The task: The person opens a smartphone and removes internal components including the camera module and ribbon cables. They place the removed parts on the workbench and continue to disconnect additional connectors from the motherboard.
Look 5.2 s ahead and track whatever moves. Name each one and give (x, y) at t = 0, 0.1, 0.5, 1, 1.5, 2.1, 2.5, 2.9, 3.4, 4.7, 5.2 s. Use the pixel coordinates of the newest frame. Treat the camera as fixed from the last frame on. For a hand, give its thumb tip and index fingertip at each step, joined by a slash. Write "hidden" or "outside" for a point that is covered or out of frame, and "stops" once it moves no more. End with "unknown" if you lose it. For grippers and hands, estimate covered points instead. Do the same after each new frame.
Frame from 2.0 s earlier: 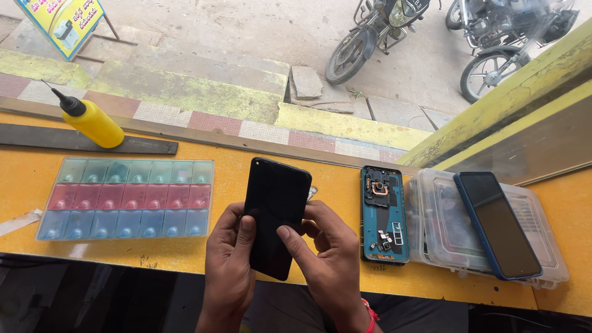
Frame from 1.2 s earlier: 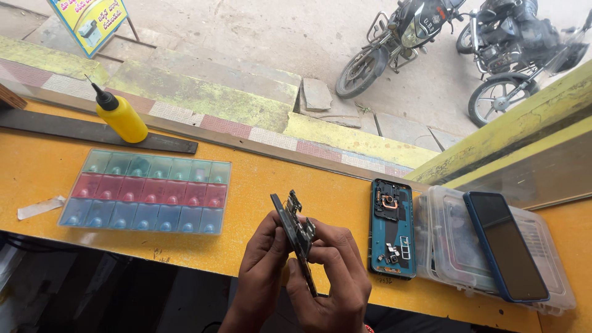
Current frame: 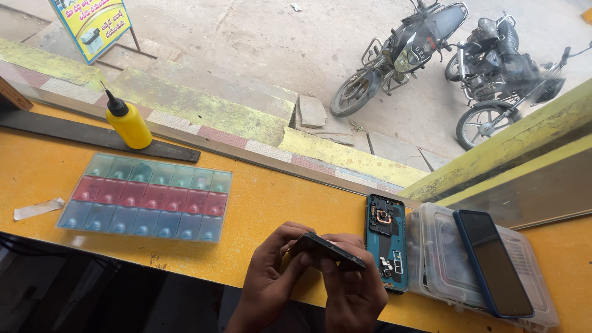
black smartphone with its back removed: (327, 253) (333, 252) (337, 252) (319, 271) (317, 266) (288, 242) (280, 261) (282, 265) (284, 268) (290, 267) (294, 258)
left hand: (312, 257)/(312, 240) (313, 254)/(313, 235) (317, 252)/(316, 235) (309, 239)/(306, 232) (316, 244)/(308, 221) (264, 222)/(259, 196) (261, 232)/(258, 201) (281, 252)/(259, 206) (284, 253)/(265, 207) (292, 253)/(272, 210) (299, 243)/(278, 200)
right hand: (326, 260)/(329, 246) (333, 258)/(336, 242) (335, 261)/(338, 243) (332, 251)/(329, 233) (333, 237)/(324, 224) (328, 228)/(325, 208) (310, 263)/(302, 262) (311, 265)/(306, 268) (313, 266)/(310, 271) (321, 266)/(318, 273) (324, 256)/(321, 262)

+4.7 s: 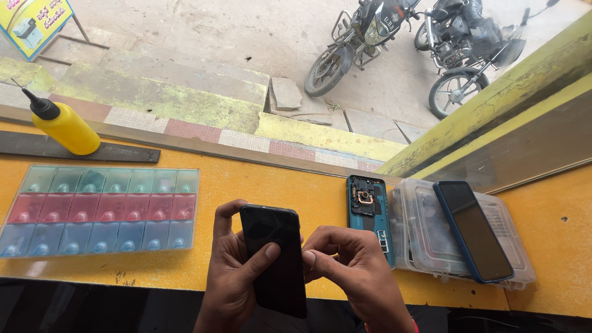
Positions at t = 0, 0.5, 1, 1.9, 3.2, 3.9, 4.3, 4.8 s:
black smartphone with its back removed: (275, 260) (279, 250) (282, 252) stops
left hand: (275, 246)/(250, 202) (282, 234)/(256, 191) (284, 233)/(259, 193) (286, 233)/(259, 194) (288, 234)/(262, 200) stops
right hand: (305, 255)/(304, 262) (308, 244)/(306, 250) (312, 239)/(308, 246) (313, 239)/(309, 247) (316, 238)/(310, 244) stops

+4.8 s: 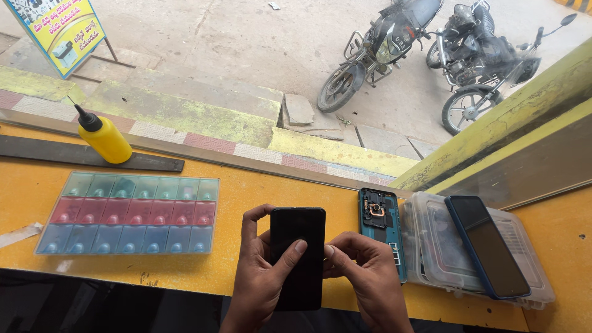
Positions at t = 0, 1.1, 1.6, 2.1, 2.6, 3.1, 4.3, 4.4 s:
black smartphone with its back removed: (297, 259) (296, 266) (287, 268) (285, 275) (283, 277) (281, 278) (278, 281) (277, 281)
left hand: (301, 243)/(276, 209) (298, 249)/(276, 212) (289, 255)/(266, 215) (286, 261)/(266, 220) (285, 262)/(266, 220) (282, 262)/(263, 221) stops
right hand: (328, 248)/(323, 252) (329, 261)/(324, 263) (321, 263)/(322, 274) (319, 272)/(318, 279) (318, 274)/(318, 281) (315, 275)/(316, 284) stops

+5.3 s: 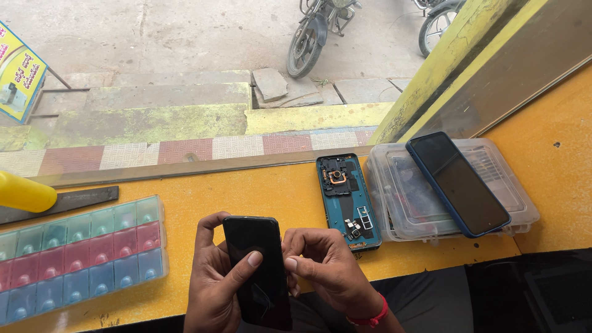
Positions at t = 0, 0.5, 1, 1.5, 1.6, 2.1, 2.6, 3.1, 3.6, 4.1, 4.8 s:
black smartphone with its back removed: (259, 272) (266, 266) (275, 258) stops
left hand: (259, 253)/(233, 217) (266, 248)/(241, 211) (274, 239)/(250, 201) stops
right hand: (290, 260)/(293, 266) (298, 253)/(299, 259) (305, 243)/(309, 249) stops

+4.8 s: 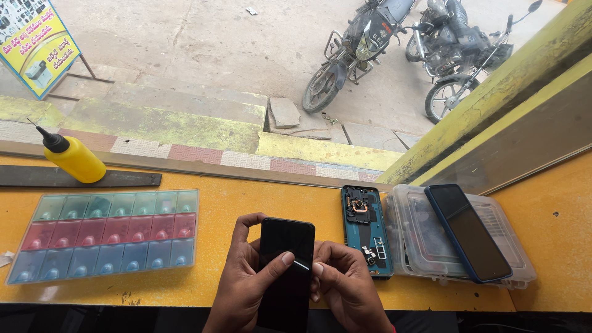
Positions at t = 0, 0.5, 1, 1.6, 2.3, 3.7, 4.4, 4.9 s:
black smartphone with its back removed: (286, 274) (286, 274) (286, 275) (286, 276) (282, 259) (284, 253) (296, 258) (301, 255)
left hand: (289, 255)/(269, 216) (289, 255)/(271, 216) (288, 256)/(271, 216) (289, 257)/(269, 220) (275, 247)/(255, 211) (254, 237)/(250, 221) (267, 250)/(251, 228) (272, 256)/(256, 231)
right hand: (316, 265)/(317, 271) (316, 265)/(318, 272) (317, 265)/(319, 275) (317, 267)/(319, 274) (291, 278)/(296, 263) (301, 274)/(299, 255) (295, 288)/(297, 257) (293, 284)/(291, 259)

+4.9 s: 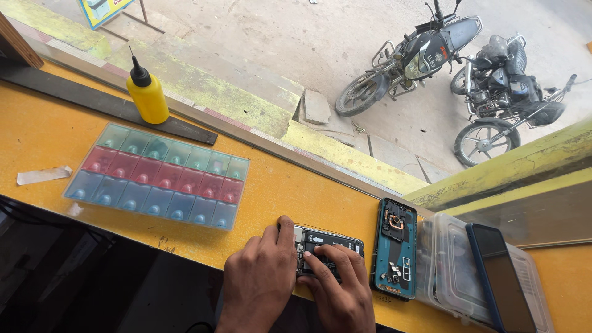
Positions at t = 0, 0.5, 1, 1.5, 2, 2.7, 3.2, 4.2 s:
black smartphone with its back removed: (319, 253) (319, 255) (319, 255) (317, 255) (319, 256) (312, 245) (297, 243) (300, 243)
left hand: (291, 246)/(282, 217) (281, 227)/(272, 207) (284, 235)/(282, 220) (288, 248)/(297, 224) (295, 240)/(292, 219) (295, 249)/(288, 205) (307, 251)/(289, 207) (316, 254)/(304, 211)
right hand: (303, 279)/(308, 254) (302, 280)/(304, 260) (302, 279)/(309, 261) (356, 271)/(365, 263) (370, 246)/(375, 238) (351, 260)/(352, 255) (331, 264)/(330, 258) (326, 212)/(327, 216)

